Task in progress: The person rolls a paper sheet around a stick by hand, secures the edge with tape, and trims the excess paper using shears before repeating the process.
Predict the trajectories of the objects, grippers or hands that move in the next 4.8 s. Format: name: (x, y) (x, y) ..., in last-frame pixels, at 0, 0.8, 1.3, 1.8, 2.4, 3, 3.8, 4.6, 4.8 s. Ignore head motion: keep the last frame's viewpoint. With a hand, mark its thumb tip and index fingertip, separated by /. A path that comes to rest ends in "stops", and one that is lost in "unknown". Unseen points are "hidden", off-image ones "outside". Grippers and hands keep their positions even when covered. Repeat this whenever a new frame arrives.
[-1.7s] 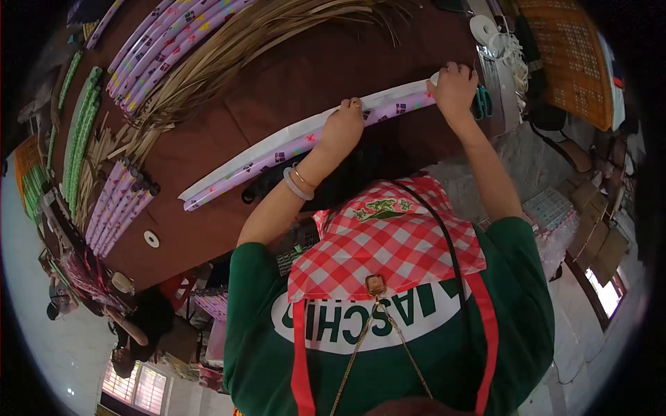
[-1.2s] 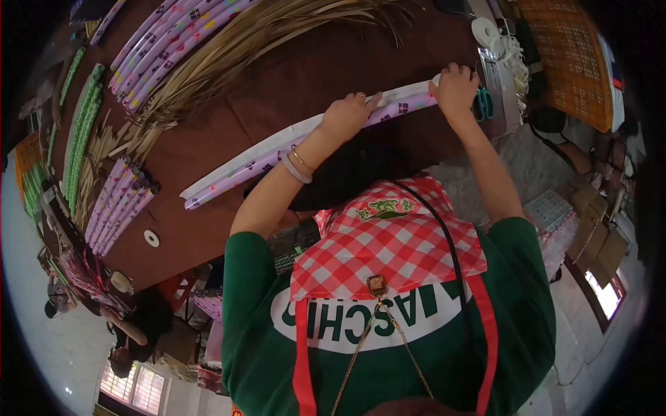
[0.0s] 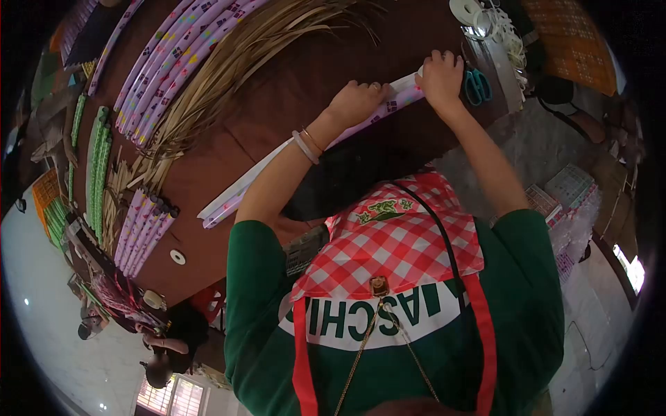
stick rolled in purple patterned paper: (310, 149) (311, 145) (310, 146) (319, 139) (318, 140) (318, 140) (322, 136) (348, 129) (348, 129)
white tape roll: (423, 72) (422, 71) (429, 69) (452, 67) (442, 66) (441, 66) (446, 63) (455, 53) (455, 54)
teal-handled scissors: (473, 78) (473, 78) (473, 78) (473, 78) (473, 78) (473, 78) (473, 78) (474, 75) (480, 94)
left hand: (374, 98)/(380, 89) (388, 91)/(400, 81) (394, 89)/(403, 82) (397, 89)/(413, 77) (399, 88)/(411, 81) (406, 85)/(410, 82) (418, 81)/(421, 76) (447, 59)/(434, 51) (448, 61)/(435, 51)
right hand: (423, 74)/(431, 66) (422, 75)/(431, 64) (424, 82)/(440, 67) (449, 71)/(465, 63) (445, 68)/(458, 61) (443, 68)/(455, 61) (454, 67)/(451, 56) (470, 92)/(479, 81) (473, 108)/(483, 101)

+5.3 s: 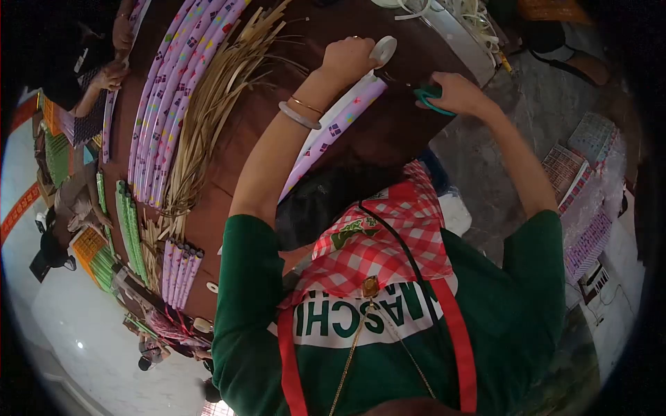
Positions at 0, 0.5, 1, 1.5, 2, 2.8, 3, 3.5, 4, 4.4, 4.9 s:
stick rolled in purple patterned paper: (301, 167) (300, 168) (299, 170) (300, 170) (303, 166) (274, 200) (277, 194) (283, 186) stops
white tape roll: (383, 52) (388, 52) (385, 52) (385, 52) (371, 44) stops
teal-handled scissors: (419, 92) (409, 84) (403, 83) (402, 84) (412, 81) (430, 93) (430, 93) (433, 89) (435, 85) (361, 158) (356, 149)
left hand: (381, 61)/(369, 52) (388, 67)/(374, 55) (384, 65)/(372, 54) (384, 65)/(371, 54) (365, 60)/(365, 52) (305, 149)/(296, 146) (309, 142)/(298, 137) (329, 121)/(329, 118) stops
right hand: (420, 105)/(436, 87) (411, 95)/(432, 81) (405, 94)/(426, 78) (406, 95)/(425, 82) (424, 95)/(430, 74) (335, 112)/(329, 105) (339, 114)/(335, 108) (410, 75)/(412, 55) (439, 89)/(448, 71) (367, 171)/(371, 138) (367, 156)/(368, 129)

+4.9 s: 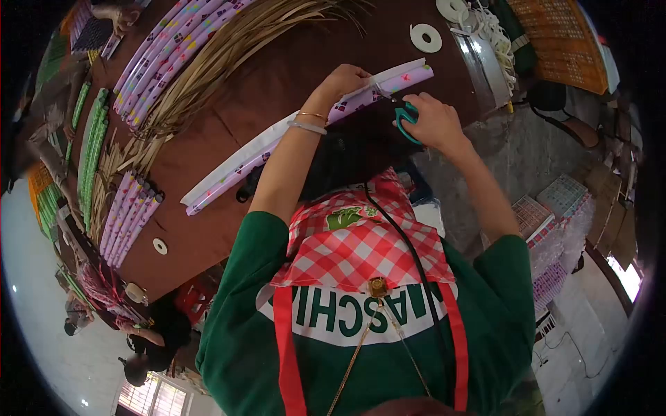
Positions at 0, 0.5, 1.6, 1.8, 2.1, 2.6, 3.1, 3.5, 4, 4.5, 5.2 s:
teal-handled scissors: (401, 107) (401, 106) (401, 108) (399, 106) (397, 105) (397, 104) (399, 104) (400, 102) (399, 102) (398, 98) (426, 104)
right hand: (403, 121)/(410, 99) (407, 121)/(411, 101) (407, 124)/(413, 103) (405, 121)/(411, 102) (405, 121)/(410, 101) (404, 121)/(409, 100) (405, 118)/(409, 95) (404, 116)/(409, 95) (399, 115)/(405, 98) (398, 108)/(401, 106) (436, 108)/(422, 105)

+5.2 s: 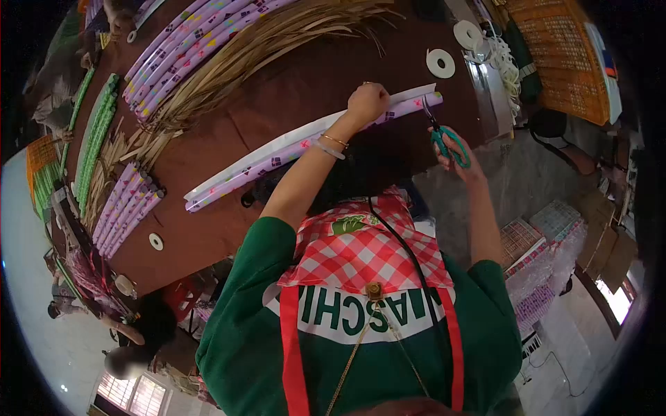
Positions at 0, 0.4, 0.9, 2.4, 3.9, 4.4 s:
teal-handled scissors: (437, 131) (461, 120) (464, 105) (470, 107) stops
left hand: (384, 96)/(382, 95) (386, 98)/(382, 98) (386, 96)/(379, 94) (352, 113)/(355, 104) (316, 130)/(315, 124) (317, 130)/(323, 123)
right hand: (445, 135)/(431, 129) (456, 120)/(458, 114) (461, 113)/(474, 101) (395, 95)/(395, 92) stops

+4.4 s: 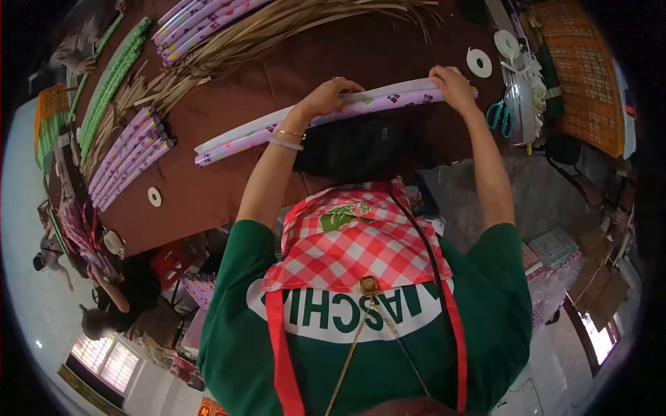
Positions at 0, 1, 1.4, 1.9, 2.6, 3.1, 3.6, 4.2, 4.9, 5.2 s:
stick rolled in purple patterned paper: (336, 110) (325, 115) (324, 115) (325, 114) (321, 115) (313, 116) (314, 114) (314, 115) (315, 114) (323, 114)
left hand: (354, 99)/(362, 93) (319, 110)/(320, 103) (313, 108)/(315, 102) (314, 107)/(315, 102) (233, 136)/(231, 132) (210, 143)/(209, 139) (206, 146)/(202, 135) stops
right hand: (431, 78)/(432, 76) (433, 77)/(434, 75) (437, 76)/(437, 75) (437, 76)/(438, 74) (447, 77)/(449, 74) (446, 76)/(448, 74) (446, 76)/(448, 74) (444, 76)/(446, 75) (446, 76)/(448, 74) (462, 80)/(459, 76)

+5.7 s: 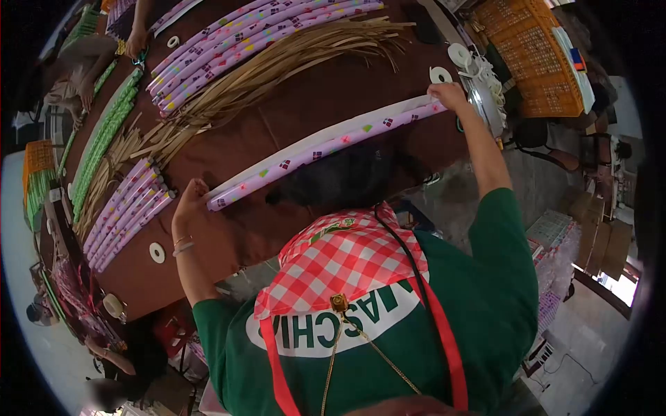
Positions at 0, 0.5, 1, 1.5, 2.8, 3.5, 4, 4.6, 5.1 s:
stick rolled in purple patterned paper: (326, 146) (325, 146) (306, 155) (282, 159) (278, 166) (280, 167) (282, 166) (286, 164) (290, 163)
right hand: (432, 93)/(432, 94) (448, 90)/(446, 88) (348, 110)/(348, 108) (206, 193)/(204, 190) (214, 194)/(213, 189) stops

